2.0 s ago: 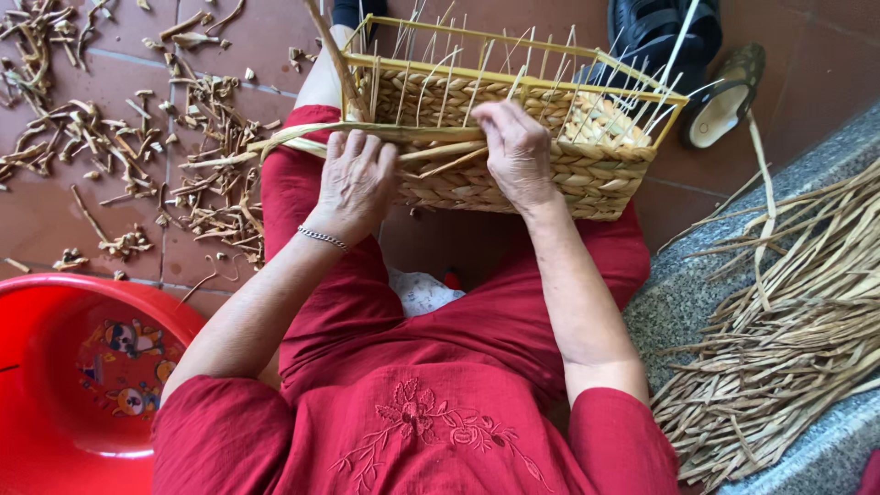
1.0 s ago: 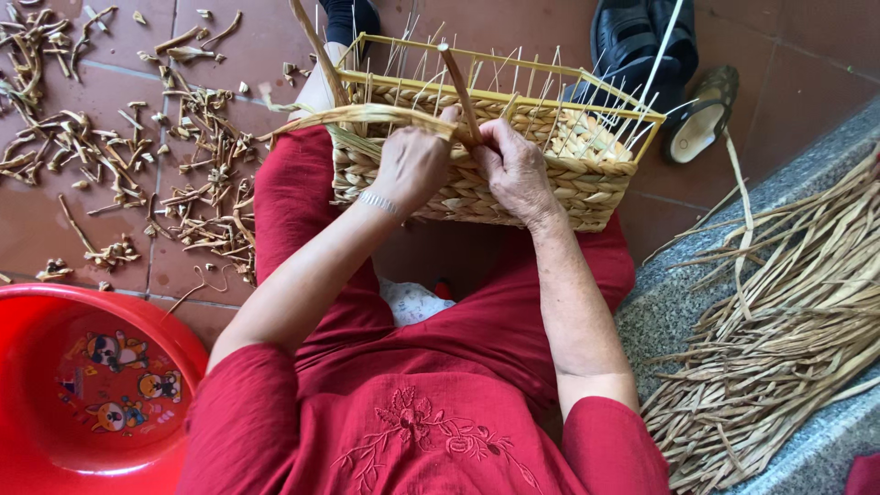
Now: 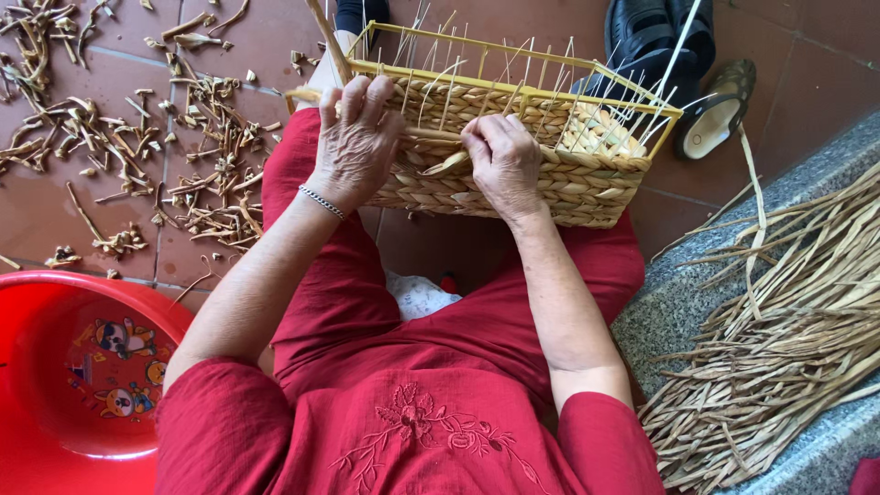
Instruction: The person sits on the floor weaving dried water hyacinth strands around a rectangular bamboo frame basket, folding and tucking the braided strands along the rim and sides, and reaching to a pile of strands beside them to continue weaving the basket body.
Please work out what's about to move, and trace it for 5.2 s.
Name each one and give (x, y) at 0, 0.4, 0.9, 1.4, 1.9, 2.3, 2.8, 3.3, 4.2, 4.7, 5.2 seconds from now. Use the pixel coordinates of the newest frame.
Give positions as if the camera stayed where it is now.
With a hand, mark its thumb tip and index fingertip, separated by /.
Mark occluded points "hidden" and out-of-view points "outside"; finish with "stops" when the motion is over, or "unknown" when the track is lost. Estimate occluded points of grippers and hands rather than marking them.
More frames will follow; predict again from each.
left hand: (398, 147)/(397, 121) (381, 170)/(359, 152) (371, 188)/(382, 162) (343, 197)/(336, 193) (377, 165)/(394, 135) (458, 104)/(451, 99) (433, 148)/(442, 157) (361, 147)/(364, 137) (373, 158)/(366, 152) (429, 144)/(437, 102) (410, 123)/(422, 127)
right hand: (465, 134)/(472, 135) (473, 119)/(482, 126) (478, 111)/(463, 109) (457, 120)/(454, 107) (462, 134)/(460, 120) (473, 132)/(467, 119) (460, 125)/(458, 114) (450, 121)/(461, 127) (445, 153)/(435, 133) (457, 132)/(458, 120) (447, 118)/(449, 108)

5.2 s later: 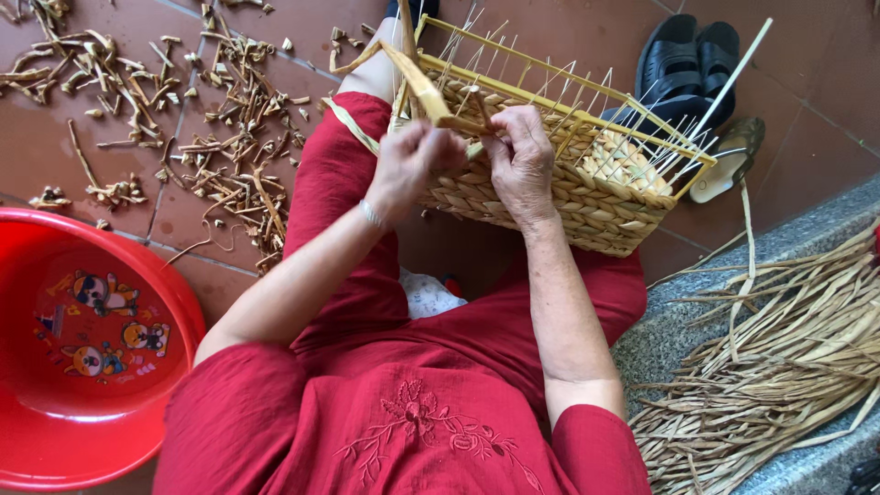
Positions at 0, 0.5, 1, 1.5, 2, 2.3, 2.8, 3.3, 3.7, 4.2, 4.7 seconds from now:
left hand: (447, 130)/(457, 136) (413, 144)/(422, 113) (371, 121)/(352, 114) (404, 176)/(403, 165) (411, 134)/(410, 108) (466, 125)/(467, 93) (453, 163)/(456, 151) (398, 124)/(390, 119) (392, 136)/(386, 120) (398, 131)/(394, 125) (469, 109)/(462, 94)
right hand: (484, 132)/(488, 124) (474, 135)/(474, 133) (472, 124)/(486, 114) (478, 128)/(474, 115) (472, 138)/(471, 128) (479, 137)/(478, 129) (472, 130)/(470, 120) (469, 128)/(473, 130) (476, 130)/(494, 118) (462, 148)/(456, 133) (483, 132)/(480, 121)

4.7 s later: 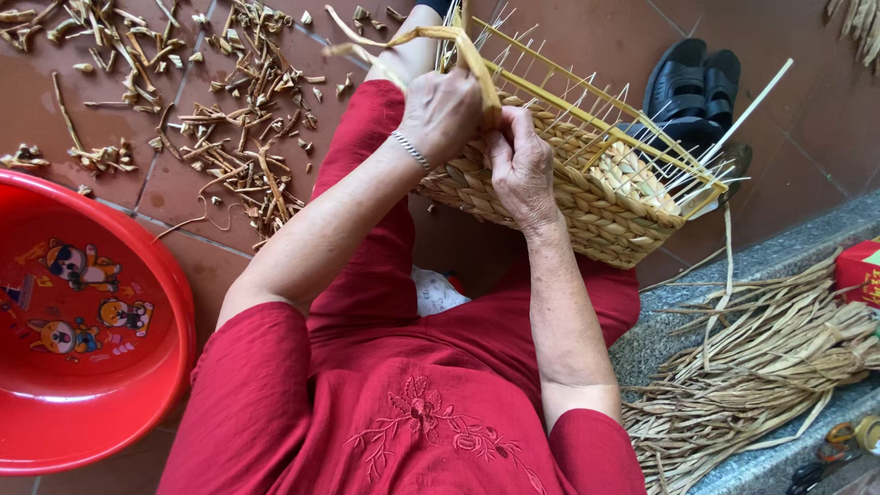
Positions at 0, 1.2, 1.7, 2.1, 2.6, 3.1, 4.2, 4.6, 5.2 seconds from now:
woven rectangular basket: (561, 140) (553, 143) (551, 141) (552, 143) (549, 140) (550, 139) (546, 134) (550, 138) (549, 157)
left hand: (478, 102)/(472, 86) (434, 95)/(447, 79) (425, 79)/(401, 62) (415, 121)/(437, 84) (429, 129)/(439, 106) (392, 98)/(371, 94) (468, 81)/(492, 44) (445, 68)/(459, 47) (366, 41)/(365, 51)
right hand: (493, 128)/(492, 116) (474, 112)/(478, 108) (478, 105)/(482, 105) (473, 108)/(510, 82) (473, 103)/(467, 99) (453, 127)/(448, 107) (435, 98)/(455, 91) (439, 126)/(453, 106) (648, 265)/(645, 263)

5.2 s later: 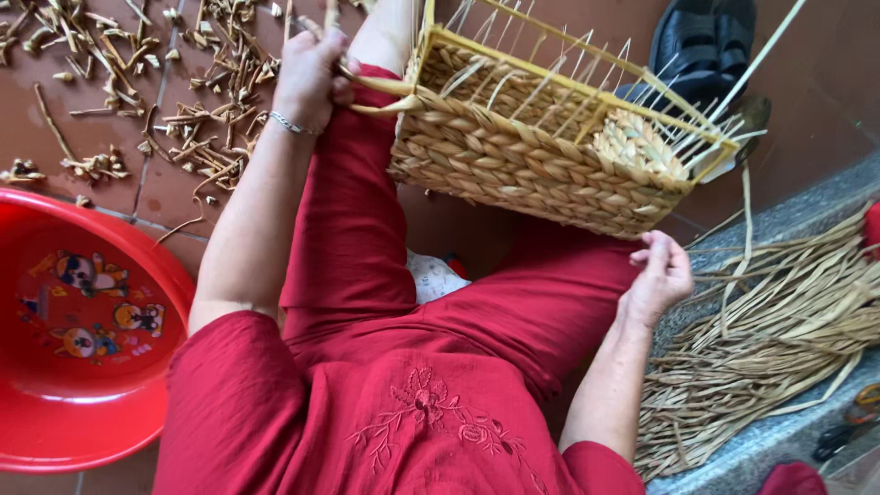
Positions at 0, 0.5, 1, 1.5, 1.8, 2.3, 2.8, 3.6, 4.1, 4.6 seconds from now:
woven rectangular basket: (547, 127) (533, 126) (551, 110) (558, 105) (566, 96) (554, 5) (495, 109) (462, 94) (487, 99) (480, 100)
left hand: (345, 21)/(345, 31) (220, 22)/outside (384, 102)/(374, 96) (397, 32)/outside (335, 60)/(333, 46) (419, 49)/outside (410, 187)/(381, 112) (542, 197)/(560, 169) (605, 159)/(604, 155) (500, 181)/(515, 153)
right hand: (661, 232)/(657, 229) (587, 212)/(584, 205) (435, 76)/(431, 69) (420, 64)/(438, 59) (458, 27)/(469, 27) (750, 49)/(794, 35) (631, 197)/(635, 174) (613, 187)/(624, 186) (628, 176)/(638, 173) (600, 194)/(606, 182)

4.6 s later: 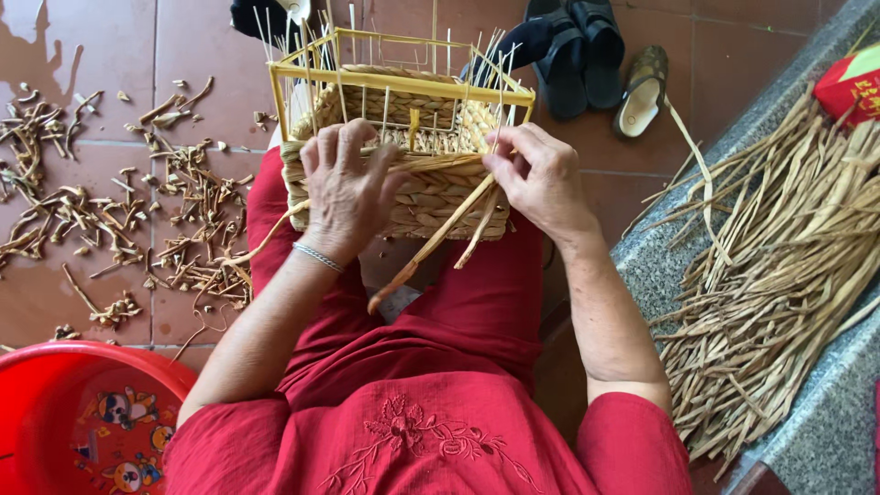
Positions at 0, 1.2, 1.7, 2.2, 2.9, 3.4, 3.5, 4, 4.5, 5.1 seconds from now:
woven rectangular basket: (399, 138) (328, 196) hidden hidden (351, 167) stops
long dried water hyacinth strand: hidden hidden hidden (592, 439) (559, 432) (652, 325) (659, 299) (517, 257) (443, 237) (83, 255)
left hand: (407, 177)/(400, 146) (275, 216)/(286, 213) unknown
right hand: (496, 153)/(494, 142) outside outside (634, 394)/(640, 403) (525, 486)/(533, 491) (699, 324)/(688, 327) (718, 302)/(701, 301) (654, 258)/(644, 257) (560, 238)/(535, 241) (525, 175)/(524, 162)

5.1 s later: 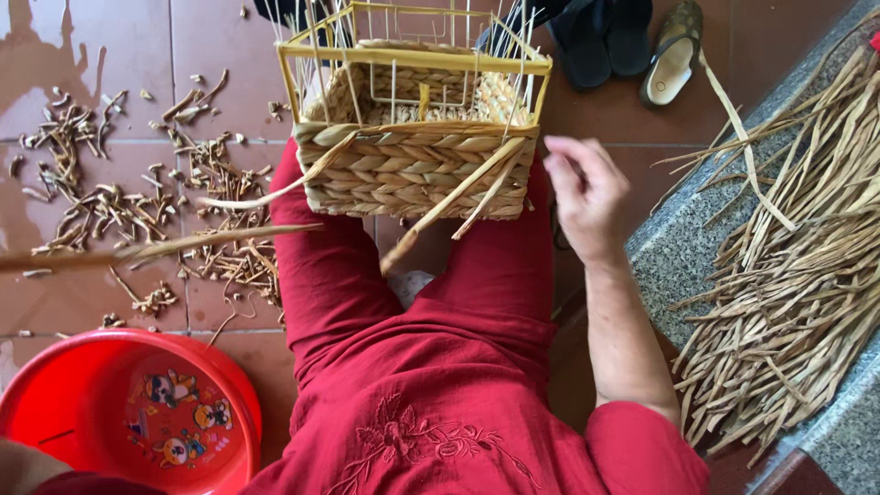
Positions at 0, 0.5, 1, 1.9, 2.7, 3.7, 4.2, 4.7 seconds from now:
long dried water hyacinth strand: (144, 252) (352, 169) (365, 168) (328, 179) (334, 200) (311, 215) (323, 215) (303, 160)
left hand: (104, 83)/(89, 54) (479, 144)/(476, 128) (502, 159)/(504, 142) (447, 143)/(431, 79) (460, 159)/(463, 157) (411, 180)/(404, 168) (404, 219)/(415, 183) (399, 163)/(406, 123)
right hand: (552, 158)/(550, 144) (513, 140)/(519, 135) (515, 133)/(522, 133) (493, 136)/(493, 117) (490, 126)/(491, 112) (469, 116)/(489, 124) (465, 110)/(462, 107) (465, 151)/(455, 125)

